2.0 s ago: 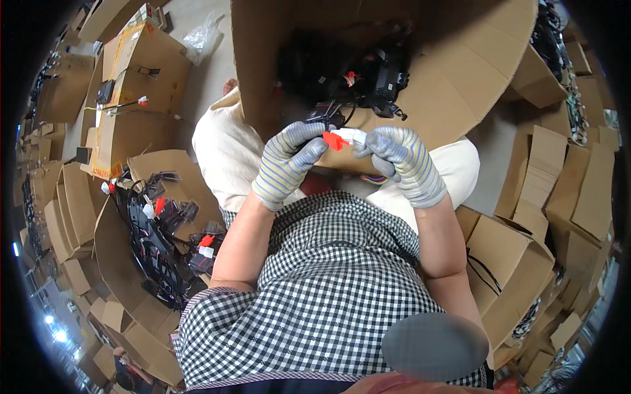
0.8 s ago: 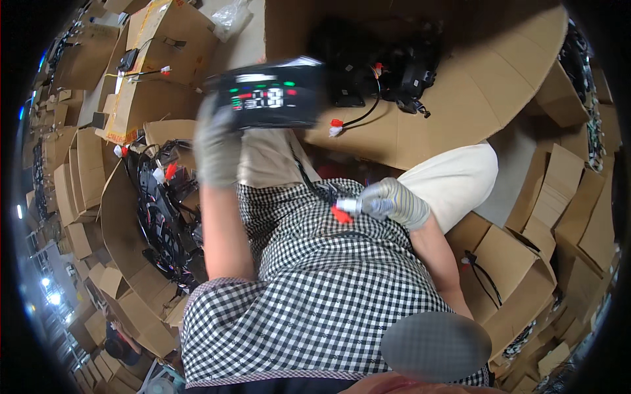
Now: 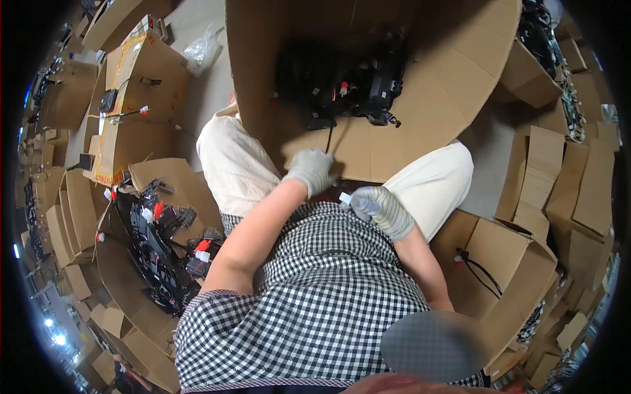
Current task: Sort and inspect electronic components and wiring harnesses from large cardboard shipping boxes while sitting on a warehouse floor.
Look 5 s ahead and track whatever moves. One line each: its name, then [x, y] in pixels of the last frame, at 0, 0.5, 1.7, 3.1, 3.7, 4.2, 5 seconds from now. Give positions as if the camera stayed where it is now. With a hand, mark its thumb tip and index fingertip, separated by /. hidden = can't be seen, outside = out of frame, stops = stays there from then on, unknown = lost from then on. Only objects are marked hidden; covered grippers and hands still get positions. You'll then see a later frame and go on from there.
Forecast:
white test cable plug: [346, 198] [365, 187] [362, 213] [344, 207] [333, 200] [326, 195] [352, 185]
black display unit with cable: [347, 77] [339, 137] [336, 128] [126, 187] hidden hidden hidden
black display unit with cable: hidden hidden hidden hidden [348, 76] [338, 89] [322, 131]
left hand: [331, 175]/[322, 166] [345, 204]/[350, 184] [350, 209]/[354, 207] [134, 177]/[117, 173] [351, 89]/[348, 76] [316, 51]/[321, 46] [347, 196]/[345, 187]
right hand: [354, 199]/[348, 209] [370, 193]/[367, 196] [367, 212]/[366, 219] [345, 213]/[346, 210] [334, 207]/[331, 210] [327, 198]/[330, 201] [358, 183]/[358, 197]

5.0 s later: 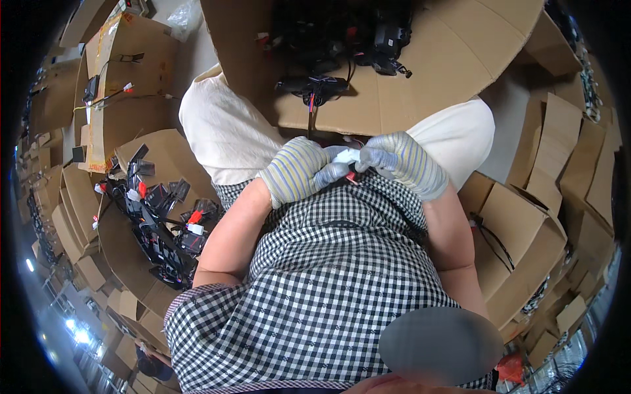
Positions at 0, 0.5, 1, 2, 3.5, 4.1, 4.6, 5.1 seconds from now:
white test cable plug: [356, 156] [353, 211] [351, 207] [345, 135] [387, 146] [361, 170] [358, 182] [363, 204]
black display unit with cable: [314, 88] [321, 86] [332, 80] [72, 207] hidden hidden hidden hidden
left hand: [350, 171]/[347, 154] [295, 86]/[296, 85] [311, 85]/[310, 74] [93, 207]/[93, 201] [336, 153]/[344, 132] [338, 175]/[343, 170] [343, 177]/[344, 179] [354, 198]/[353, 195]
right hand: [363, 155]/[363, 168] [360, 211]/[368, 218] [363, 217]/[362, 216] [350, 131]/[347, 144] [393, 151]/[380, 158] [375, 178]/[376, 178] [366, 187]/[366, 187] [369, 208]/[370, 206]

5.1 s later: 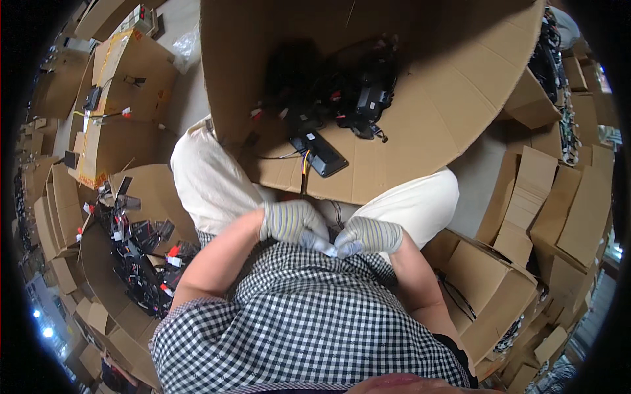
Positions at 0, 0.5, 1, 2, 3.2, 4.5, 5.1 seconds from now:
white test cable plug: [333, 252] [331, 250] [344, 210] [326, 232] [349, 217] [352, 209] [326, 236]
black display unit with cable: [319, 154] [302, 119] [99, 188] hidden hidden hidden hidden
black display unit with cable: hidden hidden hidden hidden [317, 180] [304, 154] [302, 148]
left hand: [326, 246]/[325, 244] [283, 119]/[288, 118] [110, 197]/[108, 183] [287, 99]/[282, 80] [308, 228]/[306, 197] [286, 211]/[297, 184] [315, 219]/[317, 225]
right hand: [338, 255]/[339, 255] [337, 252]/[336, 252] [349, 211]/[346, 218] [329, 234]/[336, 243] [354, 225]/[349, 231] [360, 215]/[345, 220] [329, 237]/[338, 236]

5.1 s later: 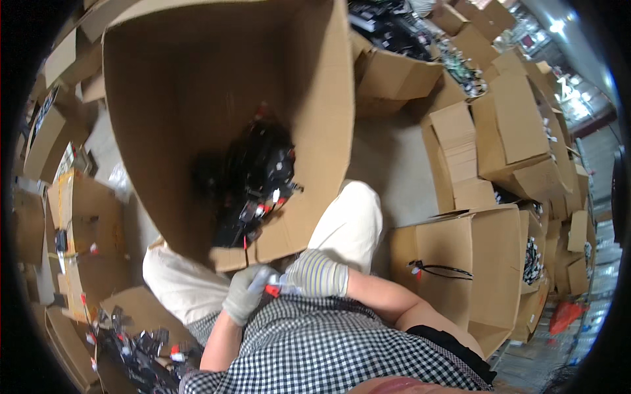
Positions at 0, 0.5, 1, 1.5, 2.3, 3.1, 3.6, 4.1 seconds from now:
white test cable plug: [284, 282] [281, 282] [279, 296] [276, 291] [271, 256] [269, 255] [266, 259] [267, 263]
black display unit with cable: [235, 225] [228, 228] [245, 215] [246, 214] [149, 253] hidden [133, 381] hidden
left hand: [268, 272]/[275, 277] [277, 266]/[282, 279] [242, 243]/[236, 234] [231, 219]/[228, 213] [138, 288]/[125, 274] unknown
right hand: [286, 280]/[295, 277] [289, 281]/[295, 280] [286, 299]/[289, 300] [282, 293]/[289, 293] [279, 266]/[277, 258] [271, 257]/[281, 260] [269, 262]/[277, 260] [270, 265]/[267, 261]

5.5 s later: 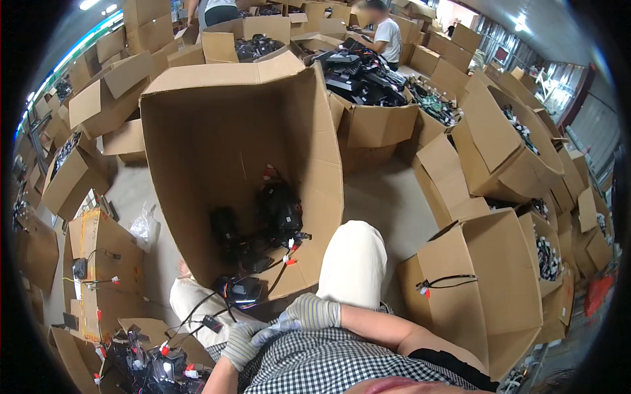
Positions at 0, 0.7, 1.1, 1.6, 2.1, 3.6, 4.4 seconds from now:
white test cable plug: [277, 326] [285, 330] [289, 333] [282, 333] [277, 313] [302, 305] [306, 324]
black display unit with cable: [242, 291] [245, 294] [236, 286] [217, 257] [100, 335] hidden hidden
left hand: [272, 331]/[268, 329] [266, 330]/[267, 330] [273, 320]/[274, 322] [205, 269]/[207, 263] [121, 354]/[118, 339] [289, 317]/[296, 318] [245, 291]/[221, 284]
right hand: [283, 327]/[286, 325] [281, 324]/[280, 325] [292, 333]/[295, 333] [286, 331]/[287, 334] [283, 312]/[286, 315] [303, 301]/[311, 304] [311, 319]/[315, 324]

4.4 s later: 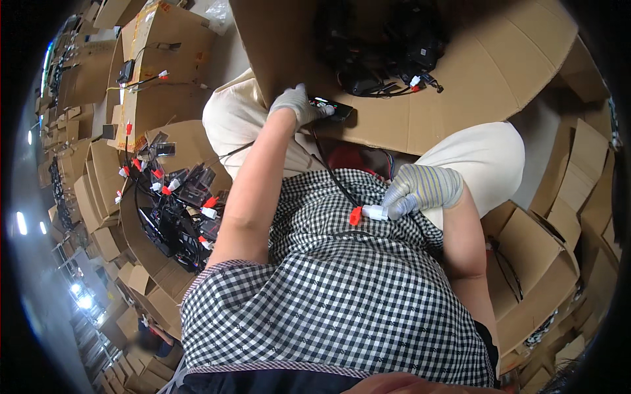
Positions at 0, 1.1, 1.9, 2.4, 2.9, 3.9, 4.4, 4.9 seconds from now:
white test cable plug: [382, 213] [380, 156] [383, 134] [365, 166] [367, 175] [369, 190] [345, 115] [320, 169]
black display unit with cable: [362, 82] [362, 82] [365, 93] [360, 107] [361, 104] [328, 84] [191, 141] [209, 183]
black display unit with cable: hidden hidden hidden hidden hidden hidden [279, 192] [250, 166]
left hand: [329, 111]/[301, 90] [260, 113]/[265, 102] [359, 149]/[361, 126] [353, 154]/[362, 162] [360, 152]/[362, 161] [303, 95]/[318, 76] [179, 184]/[179, 159] [209, 193]/[201, 184]
right hand: [392, 217]/[389, 216] [389, 159]/[392, 170] [387, 141]/[386, 139] [377, 170]/[372, 159] [374, 175]/[374, 167] [375, 192]/[371, 186] [349, 116]/[346, 123] [324, 169]/[326, 166]

